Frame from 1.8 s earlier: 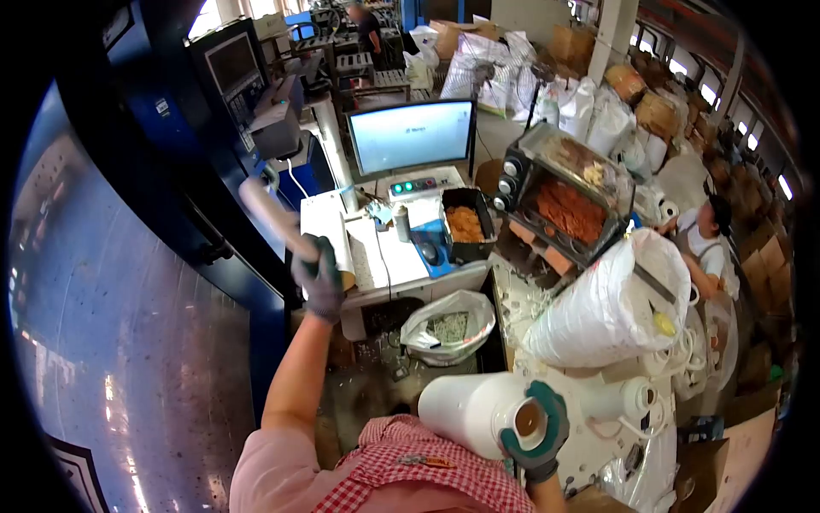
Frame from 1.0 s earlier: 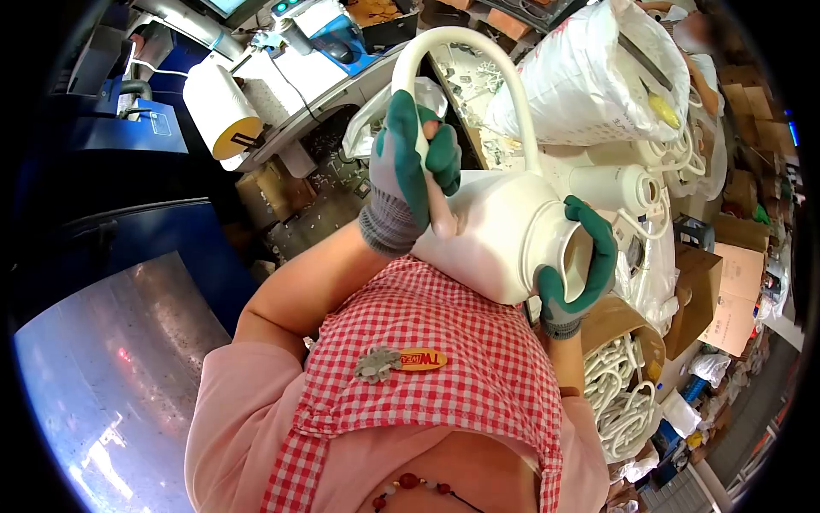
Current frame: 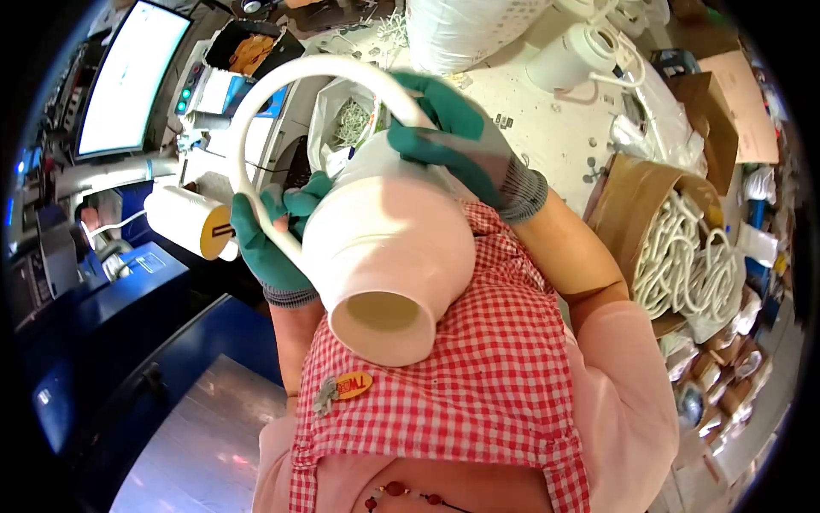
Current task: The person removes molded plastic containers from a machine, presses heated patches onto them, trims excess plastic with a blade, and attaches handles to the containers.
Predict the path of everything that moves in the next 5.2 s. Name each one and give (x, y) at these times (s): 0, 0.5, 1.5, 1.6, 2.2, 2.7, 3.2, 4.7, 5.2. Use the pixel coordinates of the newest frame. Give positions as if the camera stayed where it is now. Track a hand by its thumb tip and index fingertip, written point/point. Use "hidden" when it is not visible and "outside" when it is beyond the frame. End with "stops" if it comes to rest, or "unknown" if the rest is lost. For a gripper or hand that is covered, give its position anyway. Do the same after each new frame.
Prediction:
white plastic container: (388, 250) (422, 244) (543, 75) (541, 69) stops
curved white plastic handle: (301, 67) (416, 38) (602, 45) (599, 44) (606, 39) stops
blue and steel sliding machine door: (199, 423) (199, 423) (175, 456) (202, 494) (227, 504) outside outside (212, 497) (147, 431)
white plastic container: hidden hidden hidden hidden hidden outside outside (91, 273) (173, 166)
left hand: (236, 198)/(277, 226) (275, 157)/(316, 190) (150, 315)/(130, 329) (120, 402)/(117, 434) (116, 437)/(122, 436) outside outside (112, 420)/(116, 414) (74, 345)/(71, 350)
right hand: (410, 130)/(396, 92) (501, 136)/(462, 142) (585, 85)/(588, 88) (587, 86)/(593, 92) (300, 187)/(297, 181) (247, 465)/(257, 460) outside (92, 188)/(98, 172) (146, 97)/(179, 81)

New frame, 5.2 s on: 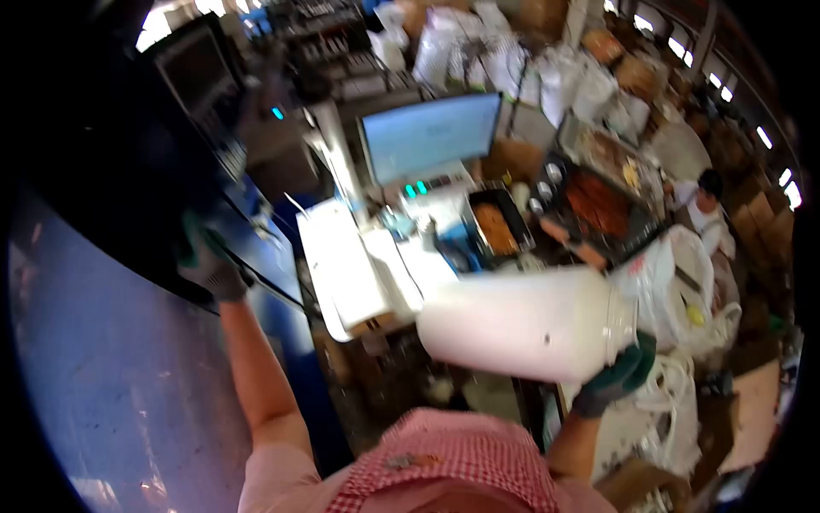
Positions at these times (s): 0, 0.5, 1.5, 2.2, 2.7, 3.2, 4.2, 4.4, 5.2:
blue and steel sliding machine door: (135, 346) (208, 396) stops
white plastic container: (525, 323) (531, 346) (572, 248) (569, 253) (519, 283) (494, 298) (517, 325) (521, 341) (513, 352)
round orange patch: hidden hidden hidden (577, 216) (532, 301) (510, 325) (522, 344) (523, 360) (509, 371)
left hand: (198, 219)/(185, 211) (455, 343)/(460, 314) (518, 342)/(509, 336) (506, 326)/(498, 323) (492, 321)/(491, 314) (494, 352)/(494, 339) (510, 371)/(505, 354) (512, 369)/(504, 359) (506, 378)/(500, 365)
right hand: (634, 345)/(625, 339) (648, 324)/(638, 300) (577, 198)/(584, 198) (584, 218)/(581, 210) (539, 301)/(538, 295) (516, 329)/(517, 314) (528, 348)/(525, 337) (534, 362)/(526, 351) (516, 382)/(514, 369)

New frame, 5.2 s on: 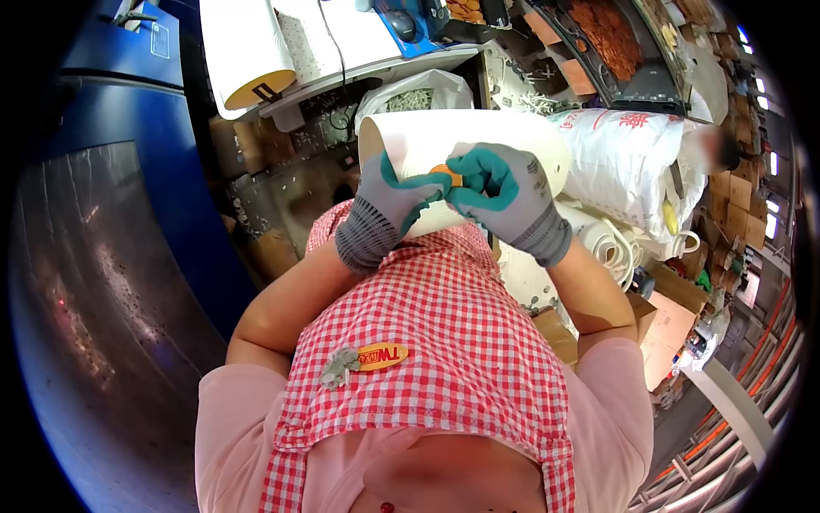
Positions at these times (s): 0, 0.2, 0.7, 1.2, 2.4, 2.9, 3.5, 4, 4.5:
white plastic container: (461, 147) (477, 143) (532, 135) (545, 163) (506, 167) (574, 224) (532, 209) (441, 121) (437, 88)
round orange patch: (446, 176) (432, 180) (497, 151) (509, 195) (450, 185) (456, 239) (421, 232) (430, 205) hidden
yellow-handled knife: (670, 215) (670, 215) (670, 215) (647, 210) (682, 200) (662, 202) stops
left hand: (439, 186)/(433, 162) (416, 179)/(414, 160) (497, 149)/(492, 130) (508, 200)/(497, 192) (451, 198)/(447, 178) (468, 234)/(460, 195) (433, 251)/(419, 216) (377, 167)/(389, 137) (307, 166)/(289, 144)
right hand: (455, 197)/(456, 175) (452, 207)/(448, 165) (666, 213)/(669, 204) (642, 227)/(645, 208) (672, 192)/(680, 184) (691, 226)/(669, 160) (656, 178)/(629, 135) (543, 114)/(551, 83) (482, 155)/(477, 140)

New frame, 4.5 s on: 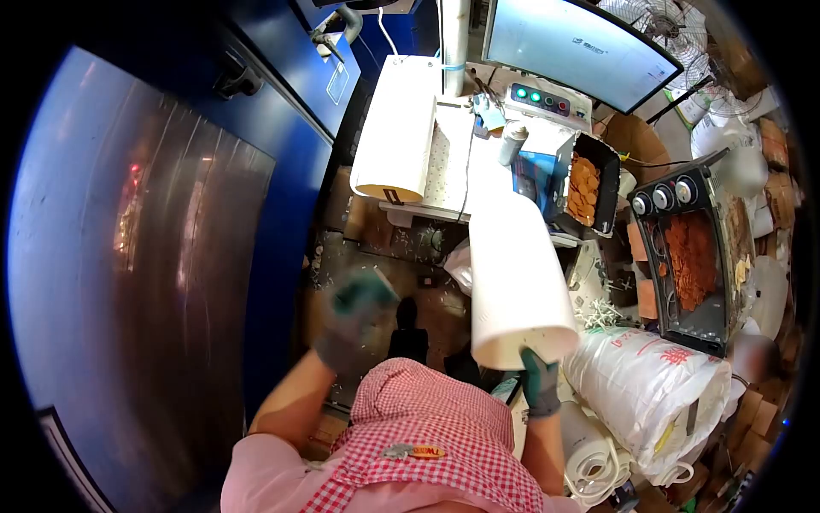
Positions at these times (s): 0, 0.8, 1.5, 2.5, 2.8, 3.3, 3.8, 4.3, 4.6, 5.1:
white plastic container: (518, 282) (400, 123) (400, 144) stops
white plastic container: (395, 128) (357, 294) (351, 298) (378, 307) (471, 324) (575, 330) (612, 333) (619, 341) (618, 341) (619, 332)
dark metal rod: (692, 421) hidden hidden hidden hidden (699, 413) (713, 427) (703, 396) (659, 350) (713, 394)
left hand: (388, 298)/(385, 271) (320, 335)/(325, 326) (322, 338)/(324, 341) (344, 344)/(348, 342) (395, 320)/(412, 299) (603, 338)/(613, 297) (625, 347)/(645, 323) (628, 347)/(645, 319) (628, 346)/(644, 319) (633, 346)/(651, 321)
right hand: (524, 351)/(528, 336) (426, 174)/(438, 160) (422, 187)/(438, 163) (420, 255)/(447, 246) (510, 319)/(503, 290) (684, 416)/(691, 411) (714, 422)/(722, 416) (730, 408)/(721, 415) (669, 346)/(669, 348) (712, 398)/(719, 401)

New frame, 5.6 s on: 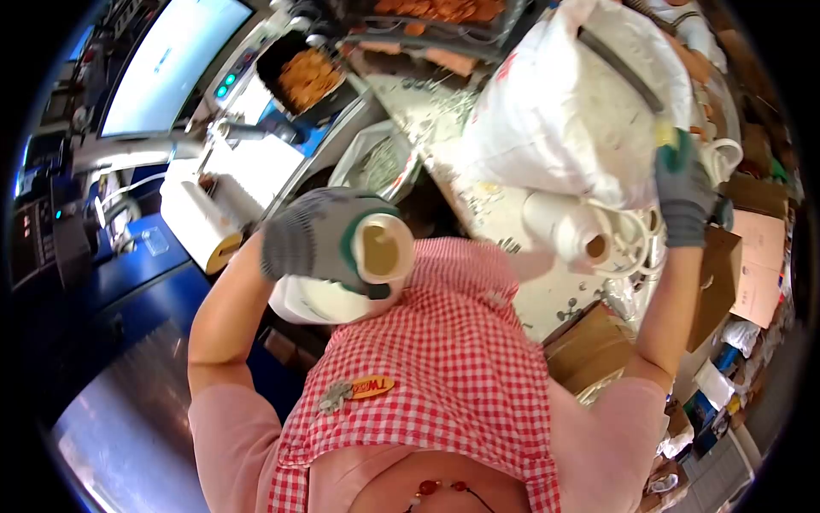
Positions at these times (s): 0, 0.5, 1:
white plastic container: (340, 280) (352, 313) (362, 316)
yellow-handled knife: (665, 133) (430, 276) (472, 290)
left hand: (373, 283)/(393, 214) (405, 325)/(419, 266) (402, 322)/(416, 258)
right hand: (656, 148)/(668, 133) (447, 287)/(458, 261) (487, 313)/(490, 282)

